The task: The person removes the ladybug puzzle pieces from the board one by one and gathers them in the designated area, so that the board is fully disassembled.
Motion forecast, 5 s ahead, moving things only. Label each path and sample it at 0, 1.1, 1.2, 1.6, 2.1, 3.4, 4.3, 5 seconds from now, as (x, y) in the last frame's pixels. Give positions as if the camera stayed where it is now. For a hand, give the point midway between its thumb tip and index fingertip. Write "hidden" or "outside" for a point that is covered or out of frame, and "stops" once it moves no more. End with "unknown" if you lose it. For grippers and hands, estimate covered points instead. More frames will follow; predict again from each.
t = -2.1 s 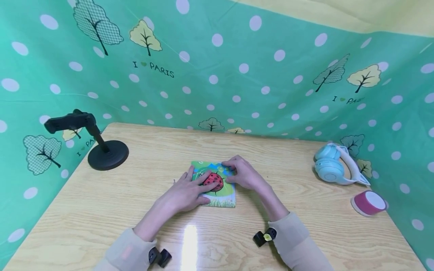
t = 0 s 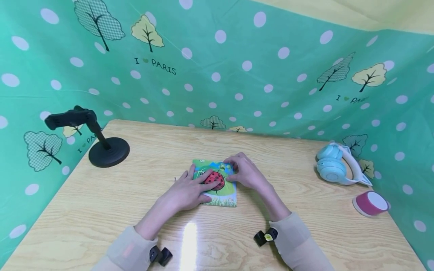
blue and green corner puzzle piece: (227, 169) (227, 169) (228, 169) (231, 167) (251, 164) (296, 168) stops
right hand: (223, 172) (225, 170) (226, 170) (229, 169) (251, 164) (298, 167) (296, 169) (286, 147)

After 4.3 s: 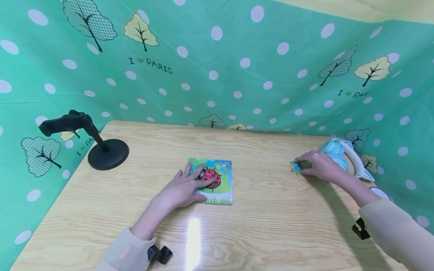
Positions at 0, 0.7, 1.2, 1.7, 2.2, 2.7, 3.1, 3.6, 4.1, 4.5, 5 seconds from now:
right hand: (297, 167) (287, 145) (254, 140) (219, 152) (214, 162) (213, 166) (212, 170) (212, 170) (211, 170) (212, 169) (214, 167)

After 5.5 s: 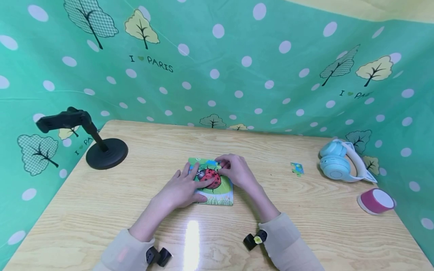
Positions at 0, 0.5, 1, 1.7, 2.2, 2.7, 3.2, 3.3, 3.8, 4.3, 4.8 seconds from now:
blue, green and red edge puzzle piece: (211, 165) (215, 163) (236, 159) (266, 158) (275, 161) stops
right hand: (214, 167) (218, 164) (240, 158) (271, 158) (281, 161) (281, 164) (281, 162) (281, 158) (265, 144) (232, 143) (205, 150)

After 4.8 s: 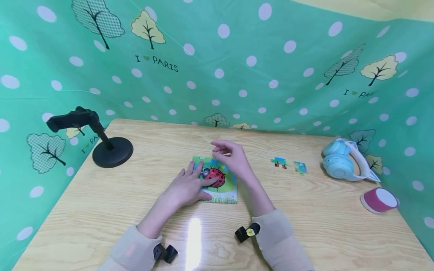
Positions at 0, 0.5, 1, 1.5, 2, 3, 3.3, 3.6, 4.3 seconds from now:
right hand: (209, 149) (205, 160) (206, 163) (203, 166) stops

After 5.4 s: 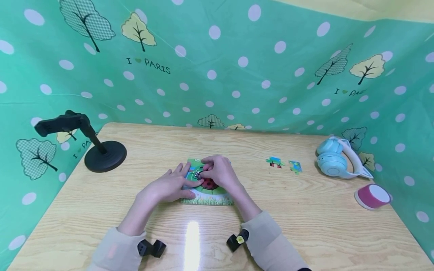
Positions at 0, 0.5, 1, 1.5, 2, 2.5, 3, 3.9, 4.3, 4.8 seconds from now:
green corner puzzle piece with ladybug eyes: (196, 166) (200, 166) (221, 161) (242, 157) (250, 157) stops
right hand: (198, 169) (202, 165) (223, 161) (244, 157) (253, 157) (254, 156) (243, 152) (219, 176) (218, 180) (218, 182)

